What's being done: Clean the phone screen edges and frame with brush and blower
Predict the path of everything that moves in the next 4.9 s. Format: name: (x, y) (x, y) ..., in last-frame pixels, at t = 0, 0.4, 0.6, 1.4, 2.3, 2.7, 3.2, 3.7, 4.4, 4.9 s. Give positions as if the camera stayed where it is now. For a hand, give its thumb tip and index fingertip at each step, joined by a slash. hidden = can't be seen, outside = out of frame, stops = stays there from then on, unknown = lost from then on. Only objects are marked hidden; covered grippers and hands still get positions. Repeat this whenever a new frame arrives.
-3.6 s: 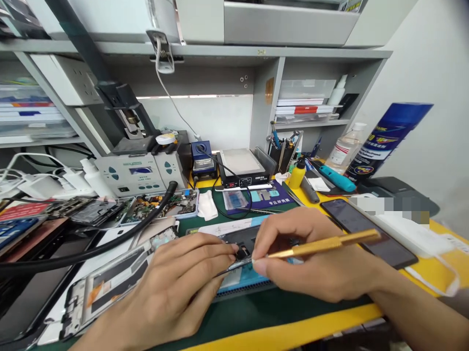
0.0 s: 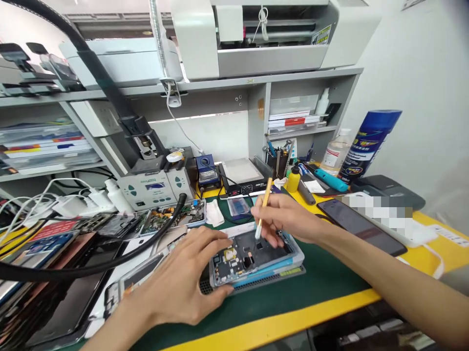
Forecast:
gold-handled precision knife: (264, 208) (270, 208) (282, 193) (290, 189) (298, 226) (297, 231) (294, 228) (284, 226) (281, 222) (273, 224)
opened black phone with exposed internals: (251, 255) (248, 246) (246, 233) (255, 233) (248, 241) (247, 240) (244, 239) (240, 239) (239, 237) (236, 236)
left hand: (225, 288)/(232, 247) (220, 276)/(228, 245) (217, 258)/(226, 243) (237, 240)/(239, 241) unknown
right hand: (247, 211)/(258, 222) (252, 219)/(264, 225) (264, 196)/(268, 209) (272, 186)/(270, 201) (266, 243)/(267, 246) (268, 244)/(264, 247) (265, 241)/(261, 241) (259, 242)/(257, 243) (260, 235)/(256, 237) (252, 236)/(244, 236)

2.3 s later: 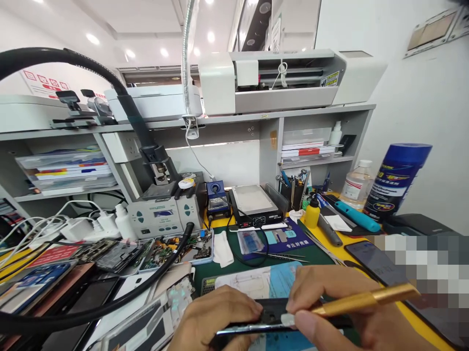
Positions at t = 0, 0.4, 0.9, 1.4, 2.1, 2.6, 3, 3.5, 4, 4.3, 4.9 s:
gold-handled precision knife: (344, 306) (345, 317) (341, 315) (323, 304) (319, 298) (307, 298) (310, 291) (305, 292) (290, 261) (275, 249) (284, 256)
opened black phone with exposed internals: (273, 320) (269, 314) (266, 312) (259, 307) (258, 304) (254, 303) (256, 302) (258, 301) (262, 300) (256, 297) (254, 295)
right hand: (293, 318)/(295, 320) (295, 316)/(293, 326) (291, 311)/(288, 316) (283, 311)/(281, 315) (283, 300)/(279, 305) (272, 301)/(263, 300) (278, 290)/(272, 299) (274, 294)/(266, 298) (266, 272)/(264, 283) (254, 266)/(254, 274) (256, 271)/(251, 281)

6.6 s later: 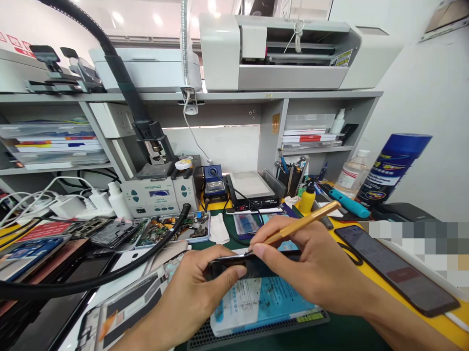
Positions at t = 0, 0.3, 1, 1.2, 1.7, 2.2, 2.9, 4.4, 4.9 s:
gold-handled precision knife: (292, 229) (293, 226) (297, 227) (295, 233) (296, 231) (298, 235) (297, 244) (300, 241) (299, 246)
right hand: (258, 245)/(253, 253) (261, 243)/(258, 253) (263, 244)/(261, 255) (260, 250)/(256, 257) (263, 247)/(261, 258) (261, 252)/(256, 261) (259, 258)/(251, 263) (260, 254)/(255, 263) (260, 259)/(253, 265)

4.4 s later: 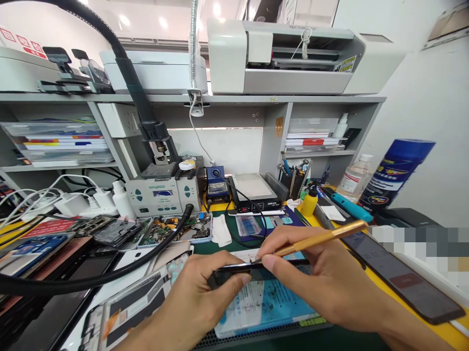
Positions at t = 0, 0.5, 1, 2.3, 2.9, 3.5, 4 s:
gold-handled precision knife: (306, 244) (304, 249) (306, 251) (309, 247) (310, 246) (307, 243) (302, 271)
opened black phone with exposed internals: (261, 271) (262, 272) (261, 271) (261, 271) (263, 271) (262, 274) (259, 282)
left hand: (248, 273)/(246, 285) (249, 273)/(249, 285) (249, 272)/(246, 287) (249, 273)/(249, 284) (251, 273)/(252, 284) (243, 286)/(261, 281) (239, 293)/(258, 286)
right hand: (265, 256)/(261, 264) (265, 261)/(258, 267) (263, 264)/(255, 267) (267, 260)/(261, 266) (269, 260)/(263, 268) (268, 259)/(266, 268) (267, 289)/(269, 299)

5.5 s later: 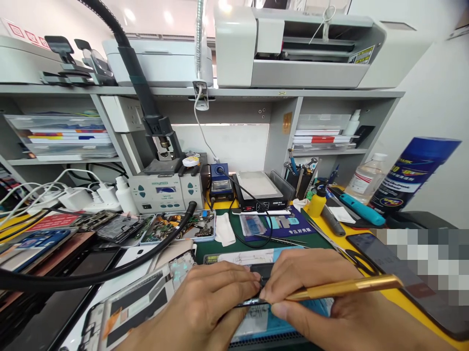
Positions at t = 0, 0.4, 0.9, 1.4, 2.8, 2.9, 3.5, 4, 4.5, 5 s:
gold-handled precision knife: (322, 291) (334, 292) (335, 292) (343, 296) (326, 293) (323, 288) (336, 288) (320, 265) (309, 260) (315, 269)
right hand: (281, 304)/(274, 310) (289, 301)/(282, 308) (285, 302)/(280, 310) (288, 301)/(284, 314) (276, 303)/(268, 310) (274, 302)/(268, 304) (288, 300)/(281, 306) (279, 284)/(281, 295) (275, 283)/(281, 287) (274, 287)/(277, 297)

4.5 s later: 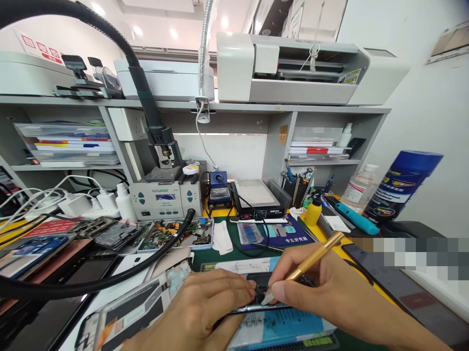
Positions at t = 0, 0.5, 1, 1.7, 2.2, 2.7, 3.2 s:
gold-handled precision knife: (302, 268) (307, 277) (305, 287) (302, 261) (298, 246) stops
opened black phone with exposed internals: (261, 292) (260, 292) (259, 293) (261, 293) (279, 304) (276, 312) (278, 316)
left hand: (243, 304)/(264, 295) (242, 306)/(264, 298) (243, 306)/(261, 304) (242, 303)/(263, 297) (260, 327)/(266, 304) (250, 306)/(251, 293) (240, 293)/(255, 299)
right hand: (269, 291)/(275, 295) (268, 295)/(271, 305) (262, 304)/(261, 305) (264, 272)/(268, 283) (267, 252)/(277, 272) (266, 271)/(274, 283) (263, 265)/(269, 279)

